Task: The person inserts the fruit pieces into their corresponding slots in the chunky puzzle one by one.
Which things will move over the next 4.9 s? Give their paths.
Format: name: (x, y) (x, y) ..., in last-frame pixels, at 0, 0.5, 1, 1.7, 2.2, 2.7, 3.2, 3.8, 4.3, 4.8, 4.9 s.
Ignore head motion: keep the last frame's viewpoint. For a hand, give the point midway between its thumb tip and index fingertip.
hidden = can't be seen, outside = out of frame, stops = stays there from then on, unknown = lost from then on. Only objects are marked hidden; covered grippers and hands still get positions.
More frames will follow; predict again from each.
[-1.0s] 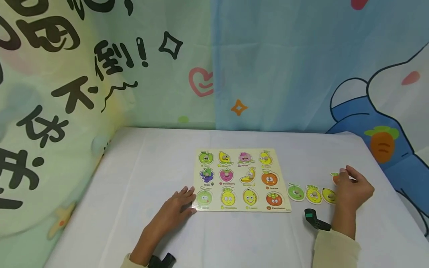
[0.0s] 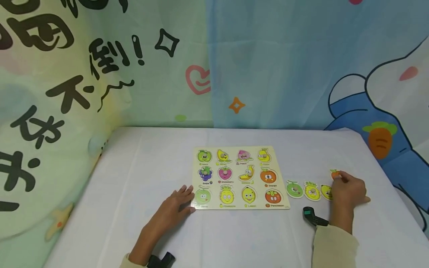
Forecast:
orange fruit puzzle piece: (339, 176) (333, 174) (308, 165) (285, 167) (267, 175) stops
right hand: (347, 173) (345, 171) (316, 162) (291, 163) (275, 170) (274, 172) (273, 173) (288, 166) (298, 172) (303, 184) (302, 185)

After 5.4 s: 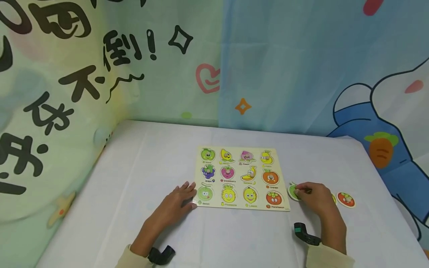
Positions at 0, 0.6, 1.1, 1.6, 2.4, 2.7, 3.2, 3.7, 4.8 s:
green melon puzzle piece: (295, 192) (280, 184) (253, 182) (236, 183) (205, 192) stops
right hand: (301, 189) (287, 180) (261, 179) (243, 181) (214, 188) (214, 189) (213, 189) (213, 182) (271, 172)

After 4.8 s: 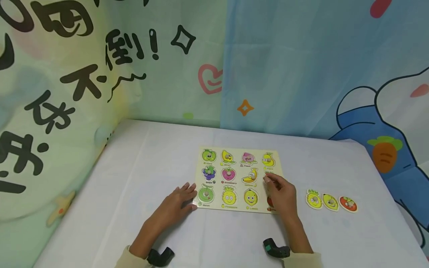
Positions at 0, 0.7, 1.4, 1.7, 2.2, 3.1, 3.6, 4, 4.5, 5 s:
yellow pineapple puzzle piece: (314, 199) (314, 199) (314, 199) (313, 198) (301, 194) (256, 190) (231, 193) stops
right hand: (272, 174) (316, 186) (323, 193) (319, 194) (309, 190) (264, 188) (241, 189) (238, 191) stops

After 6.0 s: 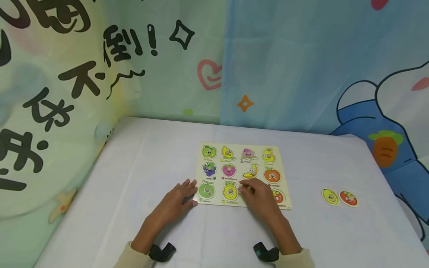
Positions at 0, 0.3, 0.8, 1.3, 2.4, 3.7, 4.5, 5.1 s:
yellow lemon puzzle piece: (330, 197) (330, 197) (330, 197) (330, 197) (327, 197) (273, 188) (253, 191) (252, 193)
right hand: (248, 184) (269, 180) (304, 180) (335, 188) (334, 194) (281, 185) (260, 191) (258, 190)

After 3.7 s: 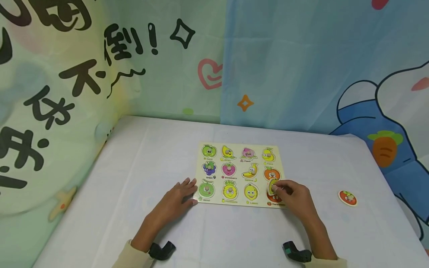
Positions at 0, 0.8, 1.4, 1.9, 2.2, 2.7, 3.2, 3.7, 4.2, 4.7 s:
yellow lemon puzzle piece: (273, 187) (252, 191) stops
red persimmon puzzle piece: (348, 197) (348, 197) (348, 197) (348, 197) (348, 197) (348, 197) (348, 197) (347, 198) (334, 196) (317, 189)
right hand: (280, 184) (260, 190) (257, 190) (258, 189) (263, 186) (311, 183) (350, 192) (355, 195) (343, 194) (324, 185)

